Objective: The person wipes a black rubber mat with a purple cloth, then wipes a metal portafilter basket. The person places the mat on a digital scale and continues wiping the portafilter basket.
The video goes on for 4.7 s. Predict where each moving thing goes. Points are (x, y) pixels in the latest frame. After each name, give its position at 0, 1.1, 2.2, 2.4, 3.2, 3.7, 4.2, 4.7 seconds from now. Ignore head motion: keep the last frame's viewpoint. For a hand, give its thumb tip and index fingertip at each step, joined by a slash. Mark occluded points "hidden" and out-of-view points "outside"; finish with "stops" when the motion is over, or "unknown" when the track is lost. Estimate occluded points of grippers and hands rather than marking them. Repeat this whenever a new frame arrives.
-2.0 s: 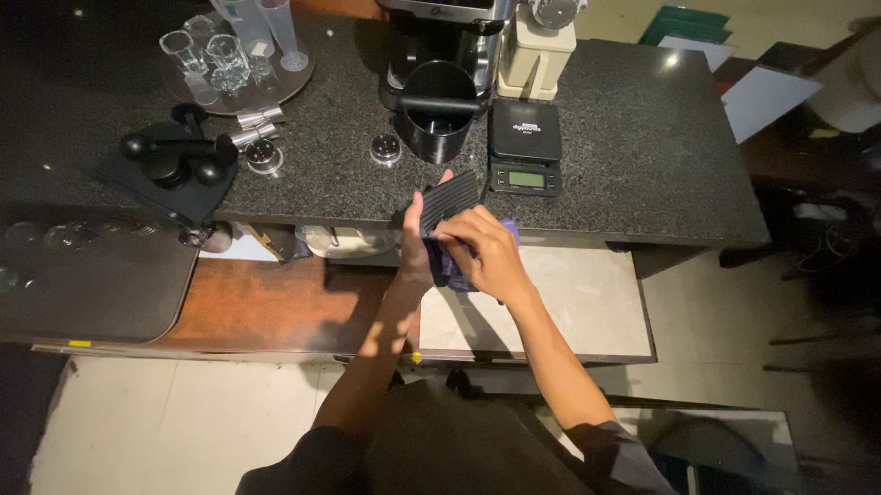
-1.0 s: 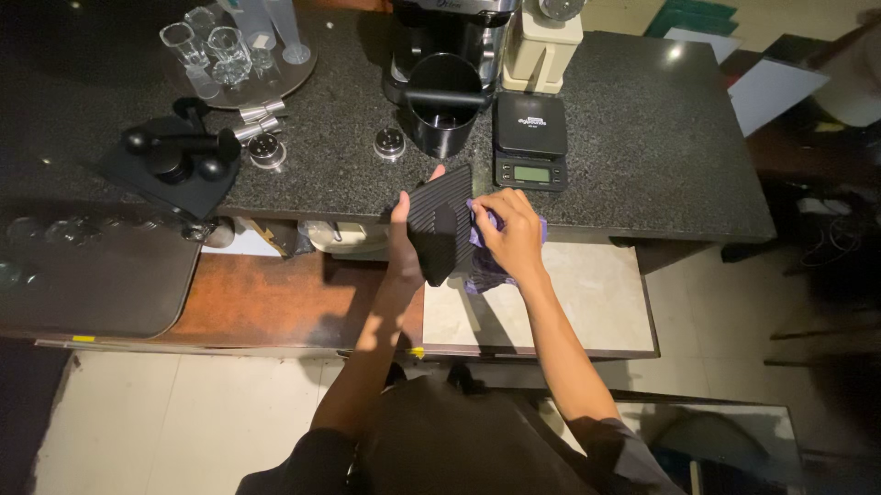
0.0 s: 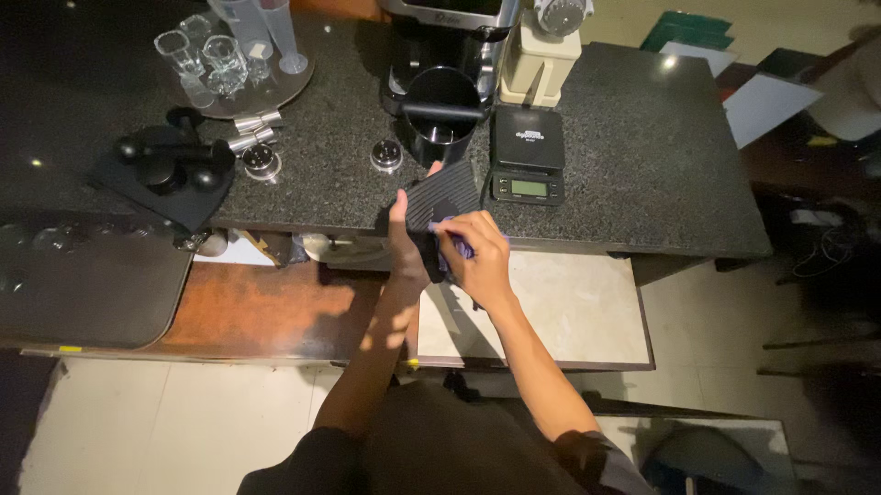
black ribbed rubber mat: (440, 214) (433, 215) (424, 209) (424, 210) (419, 209) (427, 201) (430, 207) (433, 209)
purple checked cloth: (460, 249) (462, 232) (455, 244) (459, 242) (459, 234) (435, 287) (477, 237) (438, 291)
left hand: (397, 190)/(439, 165) (391, 195)/(427, 165) (372, 194)/(409, 161) (376, 195)/(412, 161) (368, 196)/(408, 160) (370, 193)/(405, 158) (377, 197)/(415, 164) (377, 199)/(412, 170)
right hand: (441, 235)/(440, 225) (452, 214)/(454, 210) (445, 237)/(442, 227) (452, 224)/(450, 217) (455, 221)/(452, 213) (440, 255)/(438, 246) (474, 224)/(474, 216) (441, 264)/(441, 256)

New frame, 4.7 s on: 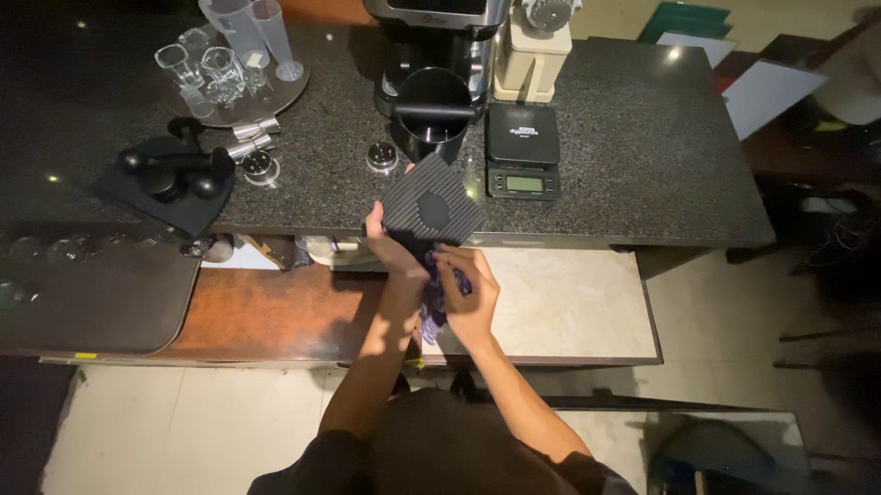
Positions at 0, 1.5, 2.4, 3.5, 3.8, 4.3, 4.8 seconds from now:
black ribbed rubber mat: (432, 209) (510, 228) (540, 170) (535, 126) stops
purple checked cloth: (439, 289) hidden (684, 189) stops
left hand: (376, 202)/(409, 172) (474, 217)/(494, 207) (508, 150)/(529, 151) (511, 139)/(497, 111) (507, 129)/(494, 107) (511, 129)/(500, 110) (510, 130)/(502, 114)

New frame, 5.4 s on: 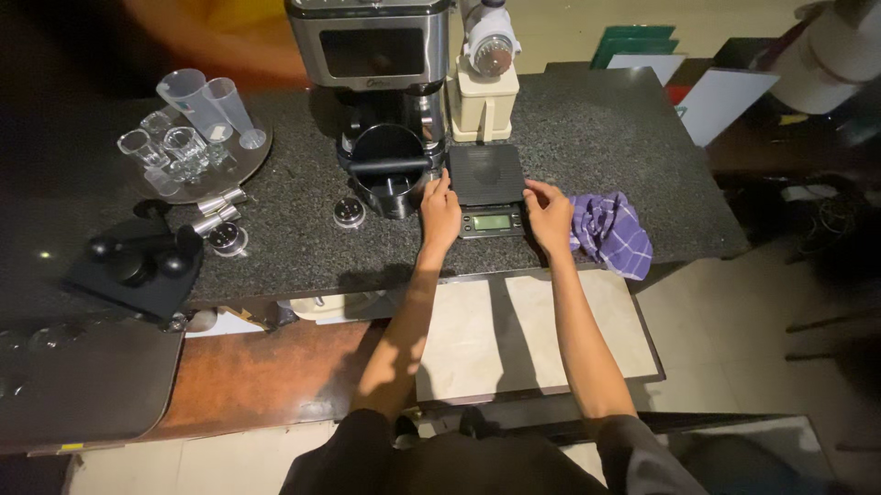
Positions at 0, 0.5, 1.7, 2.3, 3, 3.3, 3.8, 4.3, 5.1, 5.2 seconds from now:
left hand: (451, 191)/(446, 169) (454, 194)/(447, 174) (454, 192)/(452, 172) (452, 193)/(451, 174) (454, 193)/(450, 173) (454, 196)/(459, 174) (454, 200)/(463, 175) (454, 195)/(458, 169) (469, 180)/(467, 148) (470, 180)/(466, 149)
right hand: (527, 192)/(529, 183) (525, 196)/(526, 185) (525, 196)/(526, 180) (531, 197)/(527, 183) (524, 194)/(524, 184) (525, 196)/(525, 183) (513, 198)/(507, 174) (520, 179)/(518, 165) (513, 170)/(511, 141) (514, 171)/(511, 140)

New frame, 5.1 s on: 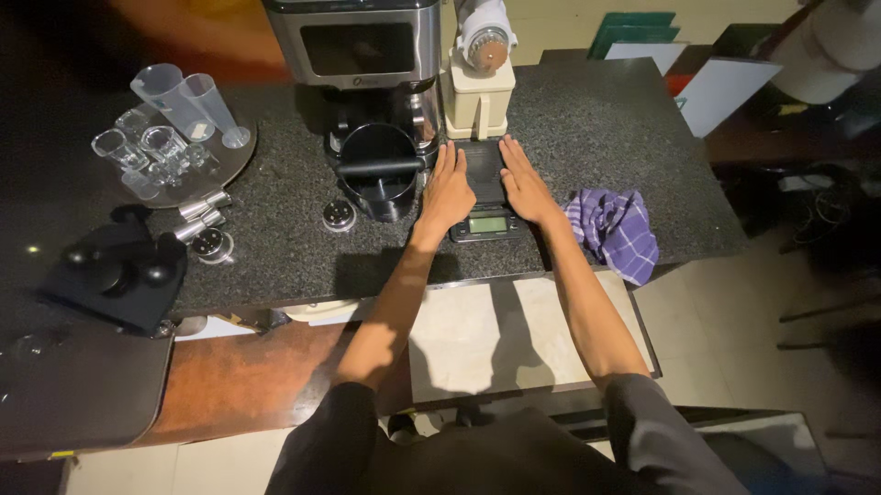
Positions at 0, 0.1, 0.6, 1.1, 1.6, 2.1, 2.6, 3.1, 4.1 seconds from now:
left hand: (460, 183)/(458, 150) (461, 183)/(457, 150) (477, 176)/(457, 146) (473, 186)/(446, 159) (480, 184)/(454, 156) (478, 185)/(453, 157) (477, 185)/(450, 159) (476, 188)/(447, 161) (486, 204)/(457, 171)
right hand: (506, 173)/(503, 142) (507, 173)/(504, 141) (506, 173)/(510, 140) (505, 171)/(514, 137) (513, 168)/(522, 136) (512, 169)/(520, 138) (508, 177)/(521, 147) stops

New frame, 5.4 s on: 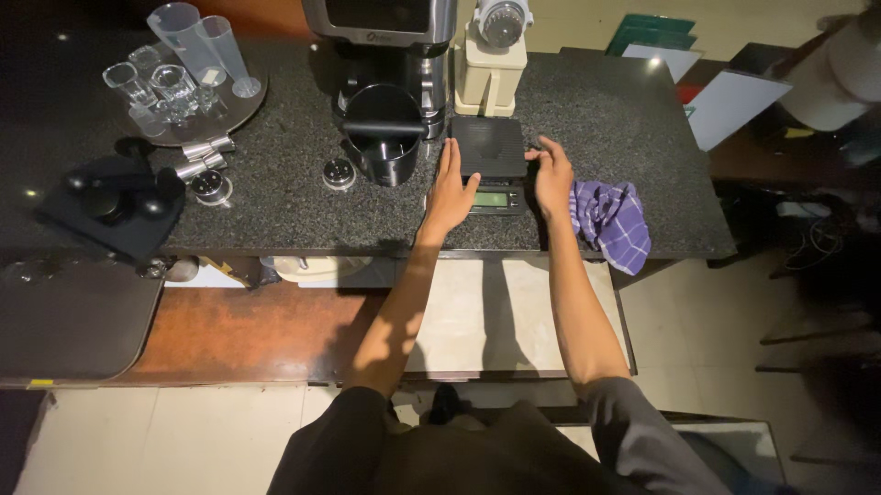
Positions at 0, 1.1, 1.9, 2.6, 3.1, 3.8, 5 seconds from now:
purple checked cloth: (611, 223) (591, 209) (427, 263) (295, 301) (304, 283) (223, 243) (139, 279)
metal portafilter basket: (339, 173) (339, 173) (339, 173) (339, 173) (339, 173) hidden (310, 180)
left hand: (477, 175)/(450, 137) (475, 188)/(458, 151) (402, 244)/(406, 237) (254, 248)/(266, 243) (229, 245)/(244, 253) (225, 282)/(182, 243) (121, 261)/(128, 239)
right hand: (545, 152)/(540, 138) (609, 189)/(616, 173) (465, 208)/(445, 214) (300, 304)/(311, 282) (317, 278)/(325, 271) (223, 226)/(215, 190) (282, 189)/(295, 161)

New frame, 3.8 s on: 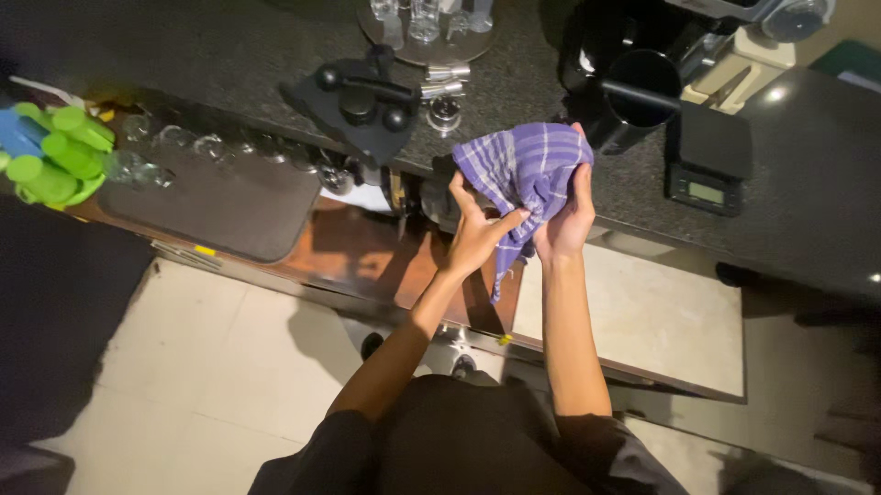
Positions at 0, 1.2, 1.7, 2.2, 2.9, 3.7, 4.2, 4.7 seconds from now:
purple checked cloth: (524, 176) (420, 184) (398, 152) (232, 14) (264, 31) (251, 40) (233, 41) (233, 41)
metal portafilter basket: hidden (552, 134) (483, 76) (471, 69) stops
round black coffee distributor: (358, 104) (358, 104) (358, 104) (358, 104) (360, 98) (378, 78) (389, 90) (407, 95)
left hand: (524, 214)/(474, 164) (424, 166)/(423, 147) (385, 128)/(393, 129) (200, 3)/(196, 5) (273, 39)/(262, 44) (257, 68)/(257, 82) (361, 99)/(328, 34) (380, 86)/(375, 51)
right hand: (588, 164)/(572, 127) (534, 136)/(559, 113) (462, 95)/(480, 61) (355, 96)/(340, 55) (335, 116)/(328, 69) (342, 65)/(347, 45) (386, 45)/(378, 59) (406, 60)/(409, 75)

